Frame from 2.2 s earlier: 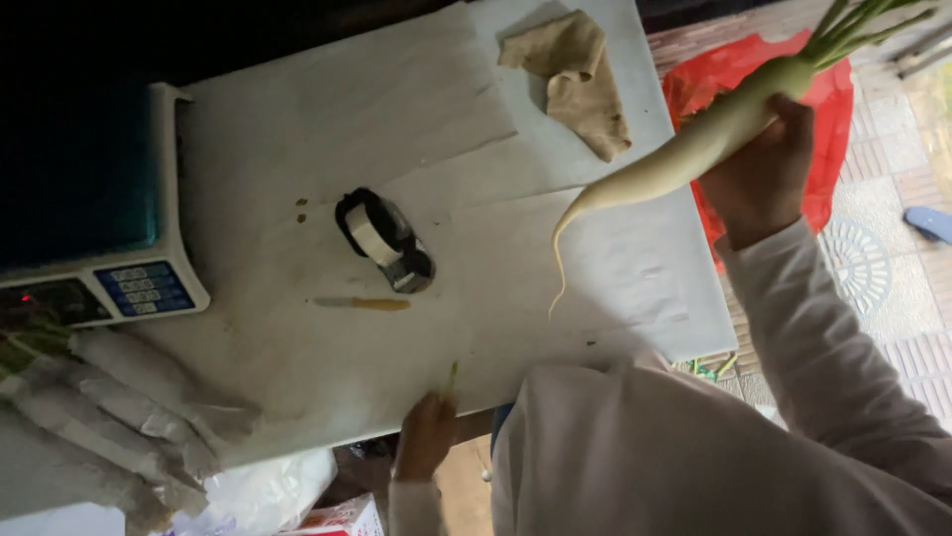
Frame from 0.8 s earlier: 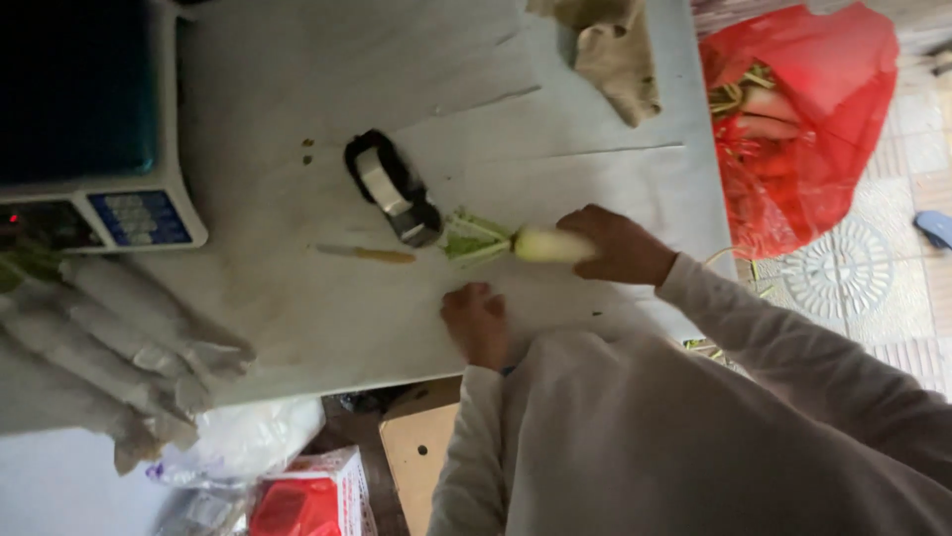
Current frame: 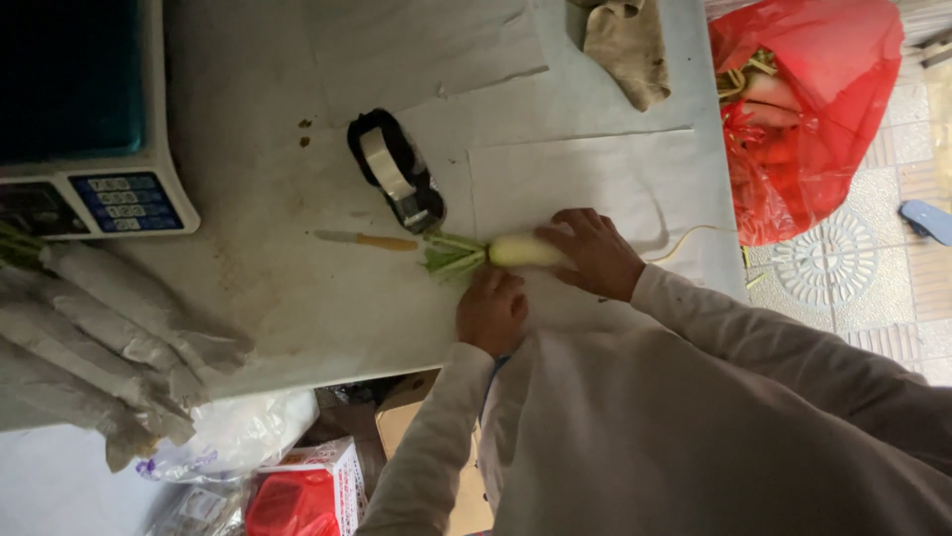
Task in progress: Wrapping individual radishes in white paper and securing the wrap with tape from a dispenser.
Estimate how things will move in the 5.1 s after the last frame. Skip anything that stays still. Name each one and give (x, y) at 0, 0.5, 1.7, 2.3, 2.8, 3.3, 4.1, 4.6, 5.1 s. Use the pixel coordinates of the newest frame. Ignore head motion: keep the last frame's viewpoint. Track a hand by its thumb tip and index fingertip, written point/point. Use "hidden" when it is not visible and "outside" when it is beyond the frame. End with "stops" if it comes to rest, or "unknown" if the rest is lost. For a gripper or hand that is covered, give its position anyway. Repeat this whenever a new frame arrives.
white radish with green stalks: (550, 252) (558, 254) (558, 248) (568, 243) (557, 246) (557, 242) (556, 232) stops
left hand: (521, 294)/(518, 286) (593, 324)/(609, 305) (566, 283)/(562, 281) (571, 247)/(567, 245) (558, 235)/(568, 172) (563, 245)/(558, 245) (560, 219)/(557, 218) (570, 227)/(565, 210) (555, 256)/(550, 227)
right hand: (557, 270)/(540, 231) (563, 275)/(552, 232) (580, 262)/(560, 227) (595, 256)/(596, 251) (594, 234)/(584, 224) (661, 241)/(648, 229) (576, 250)/(569, 209) (570, 244)/(569, 210) (570, 255)/(557, 219)

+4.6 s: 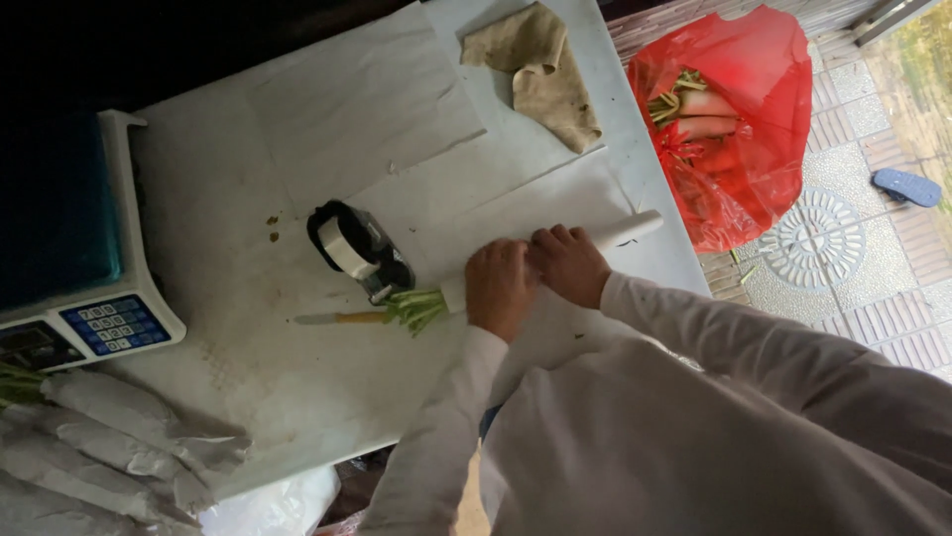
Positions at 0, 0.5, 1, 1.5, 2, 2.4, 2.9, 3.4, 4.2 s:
white radish with green stalks: (521, 271) (527, 272) (556, 281) (473, 272) (570, 258) (574, 198) (588, 193) (572, 201) (588, 237)
white wrapping paper sheet: (538, 238) (549, 253) (563, 279) (501, 276) (562, 292) (560, 223) (580, 214) (558, 243) (573, 262)
left hand: (531, 267)/(523, 252) (525, 295)/(515, 269) (549, 344)/(551, 370) (515, 256)/(472, 244) (577, 262)/(573, 210) (479, 226)/(453, 179) (597, 255)/(558, 213) (581, 297)/(569, 294) (559, 333)/(558, 288)
right hand: (540, 279)/(532, 248) (541, 291)/(522, 258) (582, 299)/(558, 254) (548, 331)/(530, 287) (607, 296)/(491, 210) (577, 142)/(590, 113) (586, 147)/(613, 123) (536, 211)/(531, 162) (620, 164)/(595, 150)

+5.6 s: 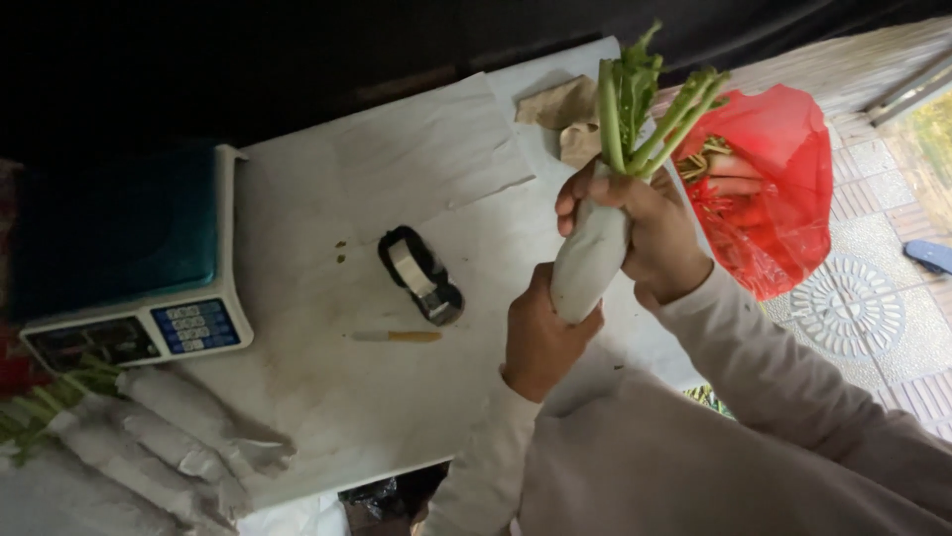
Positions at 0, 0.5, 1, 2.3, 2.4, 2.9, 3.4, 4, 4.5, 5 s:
white radish with green stalks: (595, 246) (534, 257) (549, 183) (502, 323) (510, 318) (512, 316) (580, 235) (545, 291) (515, 290) (505, 295)
white wrapping paper sheet: (589, 264) (533, 272) (547, 208) (523, 335) (531, 330) (533, 324) (589, 235) (561, 277) (530, 275) (520, 283)
left hand: (598, 302)/(567, 269) (560, 325)/(546, 310) (522, 410)/(508, 431) (461, 306)/(449, 293) (452, 314)/(436, 296) (484, 340)/(494, 337) (474, 338)/(491, 332) (483, 339)/(496, 333) (491, 346)/(506, 341) (486, 338)/(493, 333)
right hand: (594, 190)/(577, 190) (498, 301)/(493, 271) (538, 208)/(522, 182) (496, 351)/(480, 346) (503, 345)/(490, 342) (509, 344)/(497, 339) (582, 266)/(563, 235) (550, 320)/(518, 308) (518, 312)/(496, 302) (514, 325)/(487, 308)

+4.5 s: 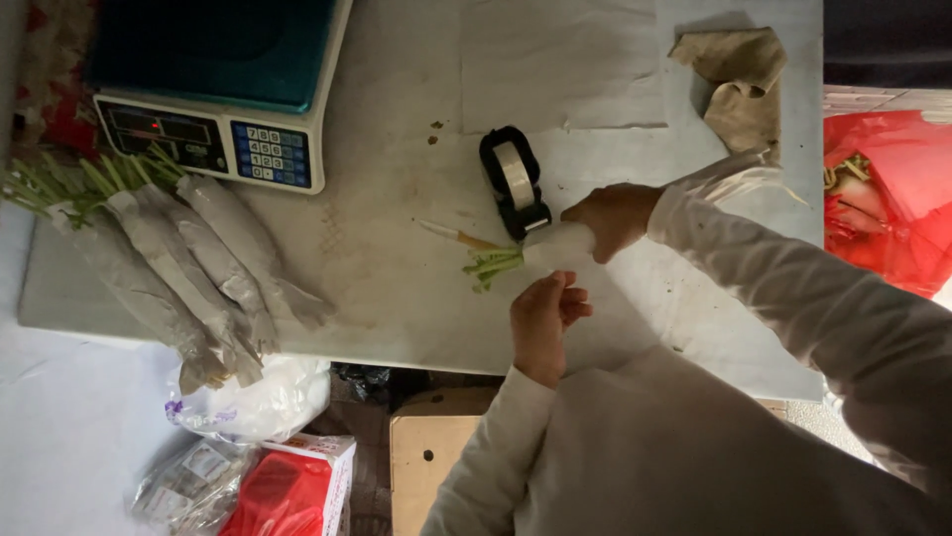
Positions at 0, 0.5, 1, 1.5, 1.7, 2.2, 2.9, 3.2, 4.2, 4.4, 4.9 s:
white radish with green stalks: (602, 231) (592, 232) (586, 236) (590, 236) (588, 234) (602, 271) (614, 271) (615, 274) (618, 278) (616, 277) (673, 283)
white wrapping paper sheet: (625, 220) (614, 224) (603, 232) (605, 234) (603, 235) (620, 267) (634, 262) (635, 265) (638, 269) (637, 268) (706, 265)
strip of clear tape: (553, 264) (541, 260) (535, 259) (536, 244) (534, 242) (539, 261) (544, 257) (545, 257) (550, 270) (546, 276) (565, 307)
left hand: (559, 277)/(574, 278) (549, 269)/(556, 267) (541, 269)/(548, 269) (550, 262)/(523, 252) (545, 258)/(513, 227) (535, 220)/(524, 208) (518, 235)/(520, 245) (519, 230)/(521, 224) (542, 227)/(551, 245) (522, 232)/(528, 249) (565, 266)/(551, 273)
right hand: (599, 254)/(575, 237) (592, 265)/(565, 239) (582, 263)/(553, 240) (583, 266)/(552, 238) (581, 265)/(549, 237) (598, 301)/(565, 281) (612, 300)/(583, 285) (612, 309)/(583, 294) (611, 307)/(582, 283) (609, 307)/(581, 285) (653, 327)/(609, 301)

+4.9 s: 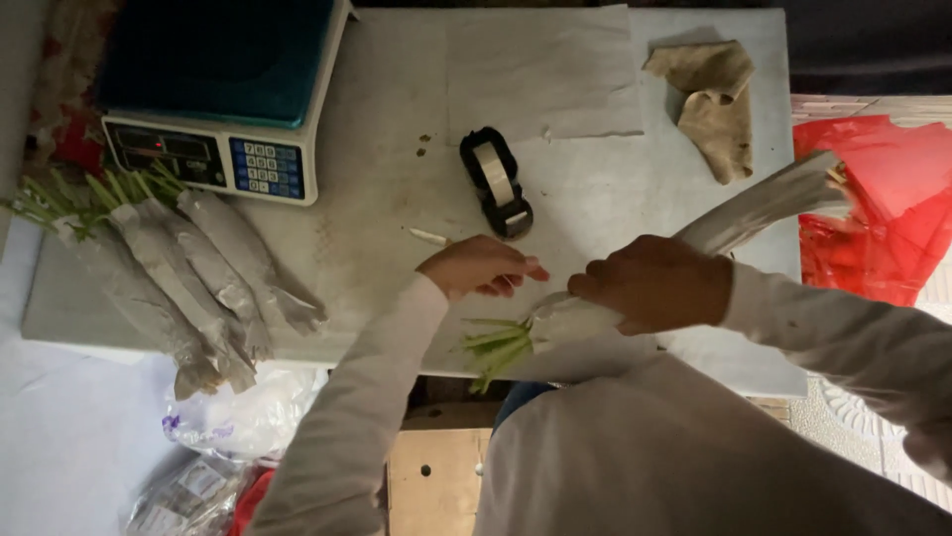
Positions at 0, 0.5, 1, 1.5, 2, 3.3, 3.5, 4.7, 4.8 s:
white radish with green stalks: (647, 275) (633, 283) (638, 253) (617, 253) (589, 234) (614, 200) (600, 210) (599, 209) (582, 217)
white wrapping paper sheet: (677, 256) (643, 284) (649, 258) (628, 260) (598, 243) (599, 211) (584, 221) (577, 184) (557, 192)
strip of clear tape: (546, 302) (572, 297) (576, 252) (562, 249) (545, 224) hidden hidden hidden hidden
left hand: (544, 262)/(533, 271) (516, 265)/(573, 261) (581, 285)/(552, 248) (552, 262)/(553, 275) (539, 272)/(548, 242) (574, 258)/(551, 248) (557, 269)/(535, 260) (449, 254)/(453, 220) (506, 244)/(499, 219)
right hand: (630, 318)/(588, 295) (628, 319)/(578, 255) (626, 295)/(596, 263) (594, 294)/(573, 259) (569, 270)/(576, 221) (628, 185)/(625, 186) (633, 248)/(616, 223) (565, 215)/(553, 202) (551, 230)/(544, 222)

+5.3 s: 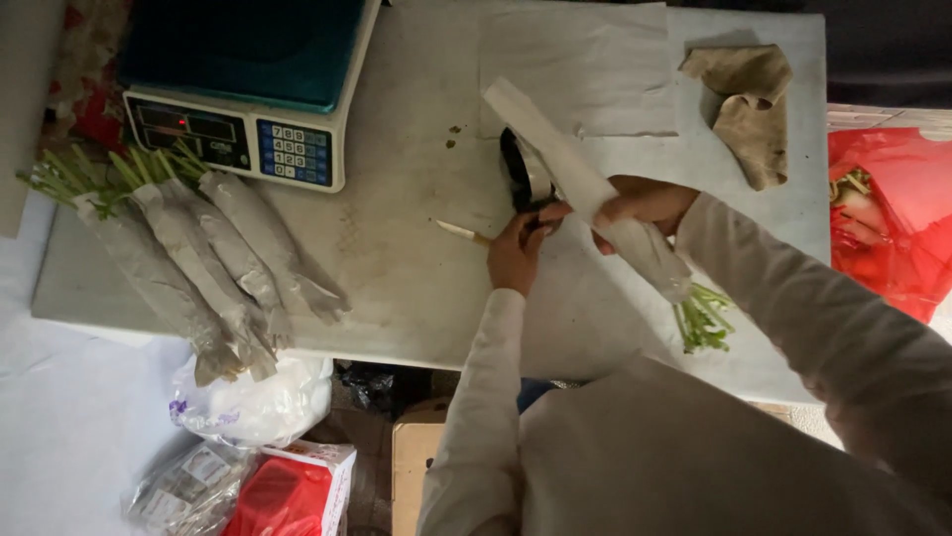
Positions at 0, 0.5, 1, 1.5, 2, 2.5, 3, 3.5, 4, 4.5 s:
white radish with green stalks: (613, 217) (633, 255) (623, 257) (723, 242) (676, 245) (648, 223) (652, 224) (632, 235) (634, 235) (630, 244)
white wrapping paper sheet: (591, 194) (611, 235) (604, 236) (701, 235) (653, 249) (618, 227) (615, 227) (599, 232) (601, 230) (598, 241)
strip of clear tape: hidden hidden (568, 261) (562, 236) (564, 240) (558, 246) (545, 244) (542, 238) stops
left hand: (546, 227)/(537, 214) (526, 225)/(517, 206) (567, 266)/(581, 266) (558, 245)/(576, 242) (565, 251)/(581, 245) (565, 263)/(581, 258) (554, 252)/(565, 252) (548, 249)/(555, 239) (554, 244)/(552, 234) (536, 235)/(540, 223)
right hand: (587, 228)/(586, 237) (618, 274)/(610, 283) (600, 271)/(581, 270) (705, 265)/(695, 237) (640, 269)/(606, 236) (621, 247)/(586, 213) (616, 248)/(573, 216) (591, 258)/(564, 230) (598, 249)/(576, 238) (599, 257)/(573, 247)

